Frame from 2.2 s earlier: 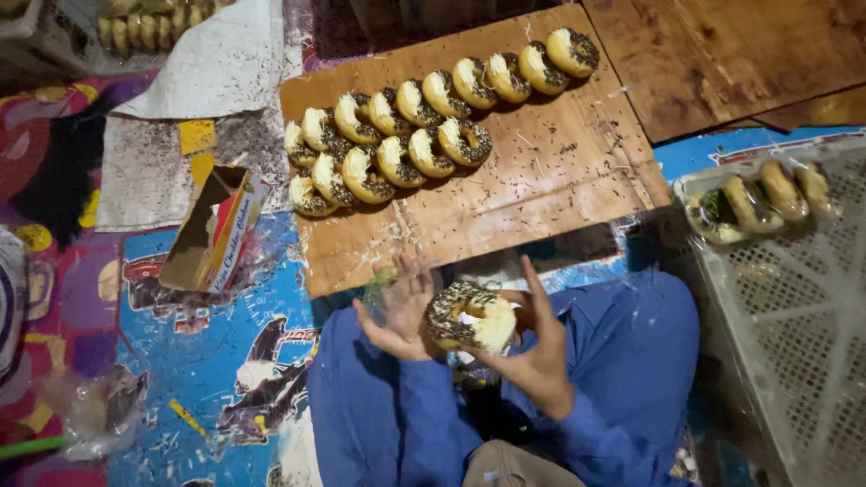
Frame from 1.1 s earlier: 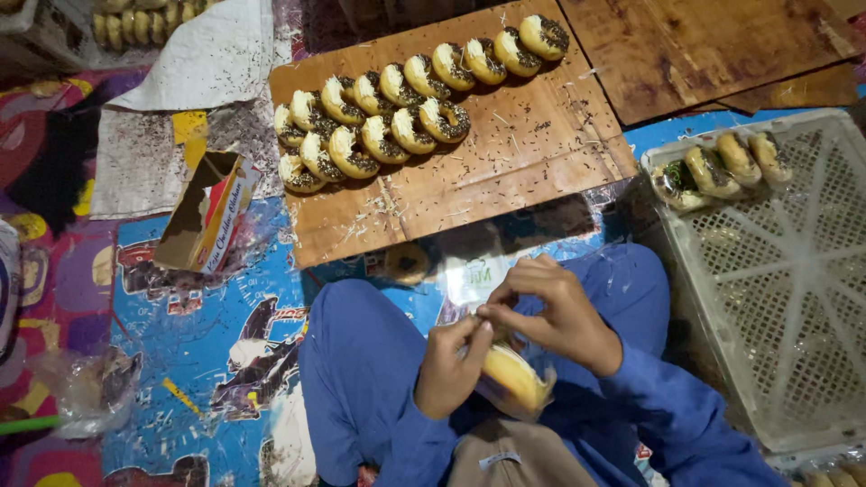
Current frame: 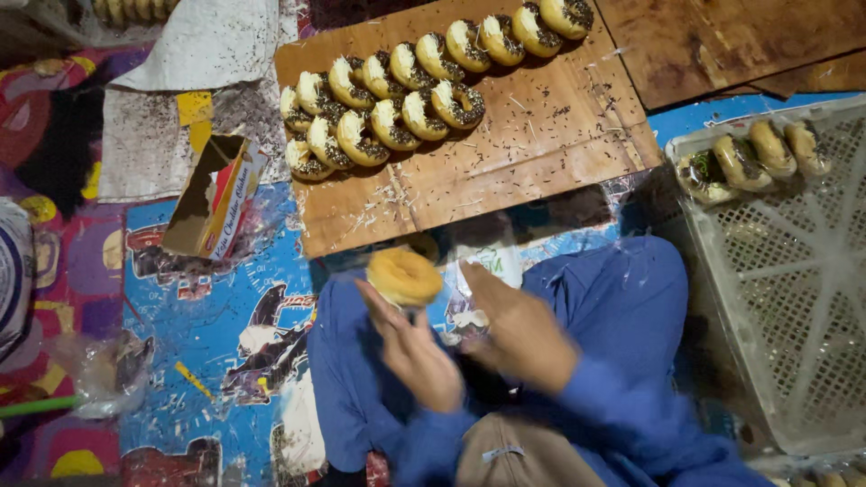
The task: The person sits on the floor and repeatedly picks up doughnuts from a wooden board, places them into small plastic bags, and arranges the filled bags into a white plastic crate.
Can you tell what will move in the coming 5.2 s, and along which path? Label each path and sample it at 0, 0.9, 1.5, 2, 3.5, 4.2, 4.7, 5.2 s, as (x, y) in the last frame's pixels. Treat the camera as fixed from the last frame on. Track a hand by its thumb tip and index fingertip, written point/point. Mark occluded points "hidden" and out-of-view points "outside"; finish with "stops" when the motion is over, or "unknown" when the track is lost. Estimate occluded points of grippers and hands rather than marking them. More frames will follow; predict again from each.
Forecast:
doughnut with cheese and chocolate sprinkles: (403, 277) (445, 329) (414, 318) (391, 334) (418, 255) stops
clear plastic bag with green logo: (403, 280) (445, 334) (415, 321) (393, 337) (418, 257) stops
left hand: (391, 322)/(366, 288) (420, 291)/(425, 299) (376, 291)/(381, 295) (368, 354)/(367, 364) (580, 403)/(573, 388) (206, 245)/(177, 247) (153, 320)/(132, 333) (375, 298)/(392, 298)
right hand: (491, 320)/(483, 269) (484, 296)/(469, 311) (459, 279)/(457, 280) (428, 338)/(430, 345) (575, 184)/(585, 163) (305, 449)/(321, 422) outside (480, 298)/(476, 283)

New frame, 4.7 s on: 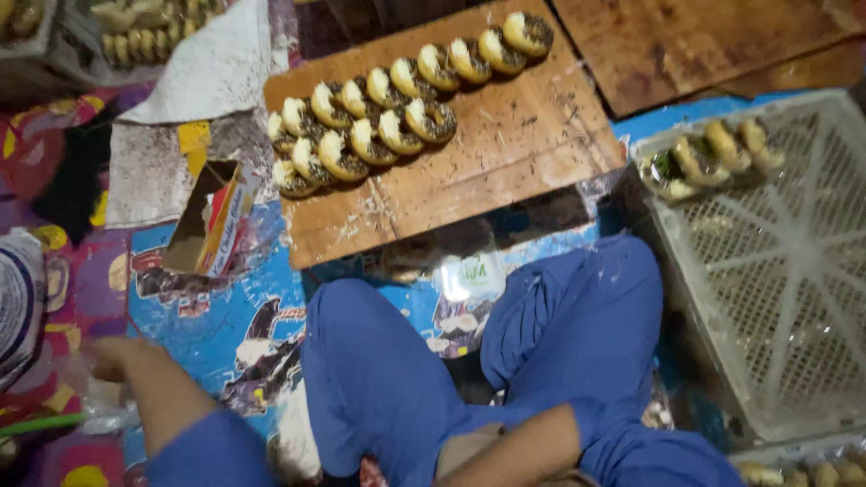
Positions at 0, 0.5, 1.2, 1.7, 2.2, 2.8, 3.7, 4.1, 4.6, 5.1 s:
doughnut with cheese and chocolate sprinkles: (430, 120) (430, 120) (430, 120) (430, 120) (430, 120) (427, 105) (464, 190) (452, 271) (434, 269) (494, 343)
clear plastic bag with green logo: hidden hidden hidden (462, 262) (437, 263) (405, 265) (400, 263) (450, 265) (437, 265) (494, 339)
left hand: (153, 324)/(134, 337) (358, 291)/(375, 290) (435, 247)/(417, 227) (468, 250)/(466, 240) (407, 259)/(430, 237) (382, 261)/(394, 254) (361, 273)/(387, 245) (394, 272)/(418, 229) (423, 270)/(435, 231) (485, 310)/(489, 299)
right hand: (326, 486)/(316, 467) (461, 288)/(457, 275) (446, 232)/(444, 207) (472, 268)/(469, 258) (431, 314)/(422, 267) (425, 129)/(469, 72) (473, 223)/(517, 152) (461, 302)/(507, 229) (467, 304)/(472, 270) (477, 299)/(486, 280)

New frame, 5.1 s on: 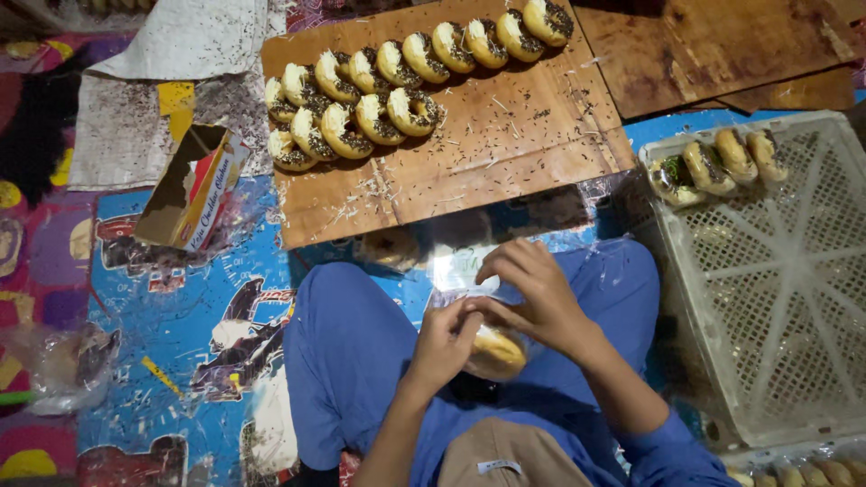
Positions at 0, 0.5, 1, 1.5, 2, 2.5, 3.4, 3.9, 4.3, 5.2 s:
doughnut with cheese and chocolate sprinkles: (492, 352) (480, 343) (400, 270) (442, 330) (366, 298) (385, 270) (386, 245) stops
doughnut with cheese and chocolate sprinkles: (413, 112) (413, 112) (413, 112) (413, 112) (413, 112) (413, 112) (413, 112) (413, 112) (413, 112) (446, 154)
clear plastic bag with green logo: (490, 346) (481, 344) (399, 273) (444, 335) (367, 299) (384, 273) (386, 248) stops
clear plastic bag with green logo: hidden hidden hidden hidden hidden hidden hidden (505, 223) (328, 262) (347, 274)
left hand: (480, 316)/(484, 305) (457, 329)/(457, 326) (387, 311)/(371, 268) (405, 280)/(414, 283) (345, 301)/(336, 309) (356, 275)/(348, 285) (404, 275)/(406, 270) (518, 292)/(519, 259) (309, 254)/(322, 244) (299, 271)/(327, 247)
right hand: (477, 305)/(489, 285) (480, 317)/(467, 295) (442, 320)/(443, 262) (469, 281)/(455, 298) (411, 291)/(410, 294) (455, 258)/(451, 247) (458, 244)/(454, 234) (491, 261)/(488, 217) (395, 196)/(404, 175) (437, 177)/(471, 119)

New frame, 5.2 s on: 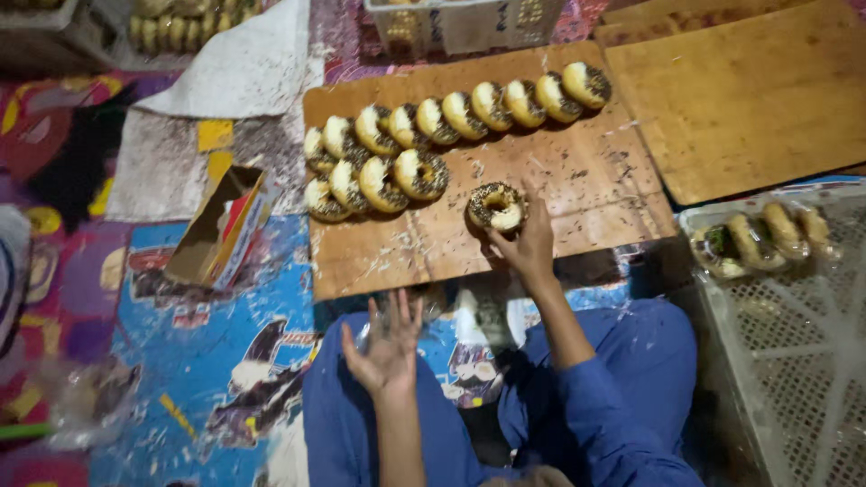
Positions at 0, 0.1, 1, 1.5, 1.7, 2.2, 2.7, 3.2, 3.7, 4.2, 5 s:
doughnut with cheese and chocolate sprinkles: (495, 211) (482, 231) (481, 338) (474, 312) (472, 312) (561, 442) (550, 441) (426, 343) (498, 419) (471, 410) (404, 374)
clear plastic bag with green logo: (387, 329) (382, 323) (468, 324) (467, 309) (469, 309) (556, 436) (548, 440) (426, 343) (498, 425) (471, 413) (405, 379)
left hand: (341, 325)/(368, 298) (335, 320)/(363, 289) (439, 339)/(447, 291) (454, 328)/(462, 303) (458, 326)/(465, 306) (530, 399)/(525, 395) (519, 413)/(510, 413) (431, 382)/(407, 348) (464, 367)/(476, 369) (414, 355)/(426, 368) (367, 384)/(362, 391)
right hand: (485, 233)/(525, 179) (480, 254)/(525, 194) (489, 375)/(540, 310) (509, 351)/(552, 285) (518, 365)/(526, 347) (542, 398)/(542, 378) (549, 423)/(531, 398) (569, 363)/(579, 308) (518, 375)/(499, 377) (489, 329)/(481, 340) (533, 360)/(538, 333)

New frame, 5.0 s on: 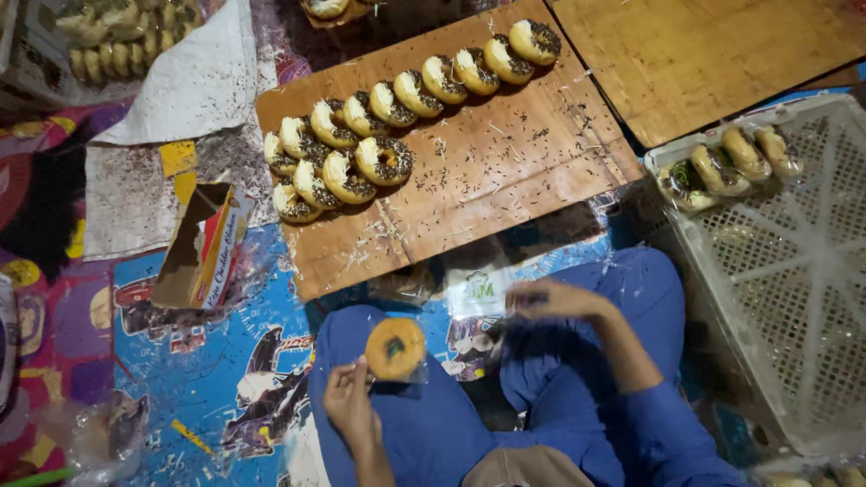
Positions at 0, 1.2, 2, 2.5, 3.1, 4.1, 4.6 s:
doughnut with cheese and chocolate sprinkles: hidden hidden (662, 360) (658, 366) (660, 361) outside (850, 120)
doughnut with cheese and chocolate sprinkles: (403, 284) hidden (670, 385) (658, 387) (658, 383) outside outside
doughnut with cheese and chocolate sprinkles: (395, 349) (410, 283) (648, 406) (633, 405) (638, 405) outside outside
doughnut in a clear bag: hidden hidden (668, 340) (663, 344) (664, 335) (852, 120) (822, 128)
clear plastic bag with green logo: hidden hidden (662, 360) (658, 366) (660, 361) outside (850, 120)
clear plastic bag with green logo: (403, 287) hidden (671, 385) (659, 387) (659, 383) outside outside
clear plastic bag with green logo: (396, 353) (410, 284) (648, 406) (633, 405) (638, 405) outside outside
left hand: (361, 363)/(357, 370) (400, 255)/(391, 250) (637, 431)/(634, 313) (629, 427)/(641, 319) (628, 427)/(665, 344) (534, 302)/(517, 275) (555, 300)/(538, 271)
right hand: (515, 317)/(518, 290) (413, 273)/(427, 269) (645, 417)/(675, 331) (632, 428)/(694, 342) (638, 416)/(662, 339) (818, 118)/outside outside

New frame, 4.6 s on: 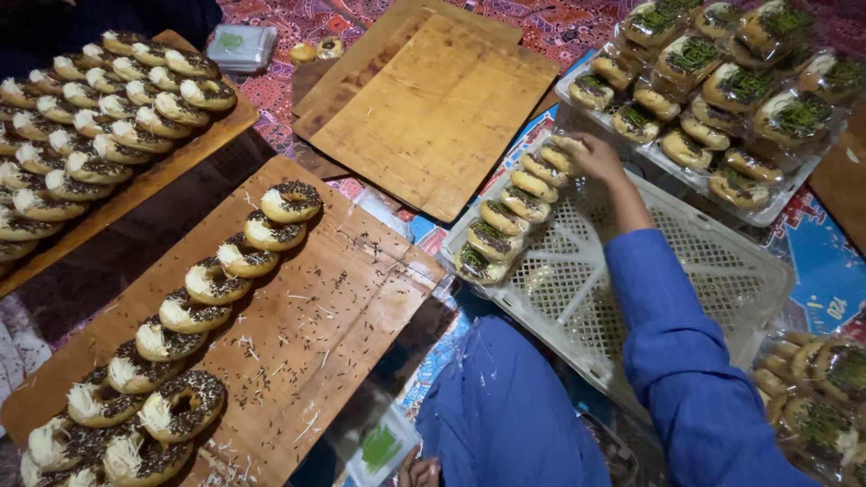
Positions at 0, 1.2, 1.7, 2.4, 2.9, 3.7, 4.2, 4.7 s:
doughnut with cheese and chocolate sprinkles: (556, 158) (542, 147) stops
doughnut with cheese and chocolate sprinkles: (568, 145) (552, 136) stops
clear plastic bag with green logo: (556, 158) (542, 147) stops
clear plastic bag with green logo: (568, 145) (552, 136) stops
stack of clear bags with green logos: (379, 448) (379, 448) (379, 448) (379, 448) (379, 448) (379, 448) (360, 458) (356, 462)
left hand: (436, 438)/(406, 417) (378, 482)/(363, 480) (490, 480)/(498, 456) outside/(501, 486) (343, 481)/(314, 484) (380, 486)/(339, 486) (360, 483)/(329, 485) (356, 472)/(339, 481)
right hand: (564, 138)/(574, 125) (452, 445)/(452, 430) (371, 413)/(381, 398) (346, 426)/(357, 412) (345, 453)/(347, 447) (340, 451)/(326, 440) (354, 424)/(352, 409) (336, 436)/(320, 426)

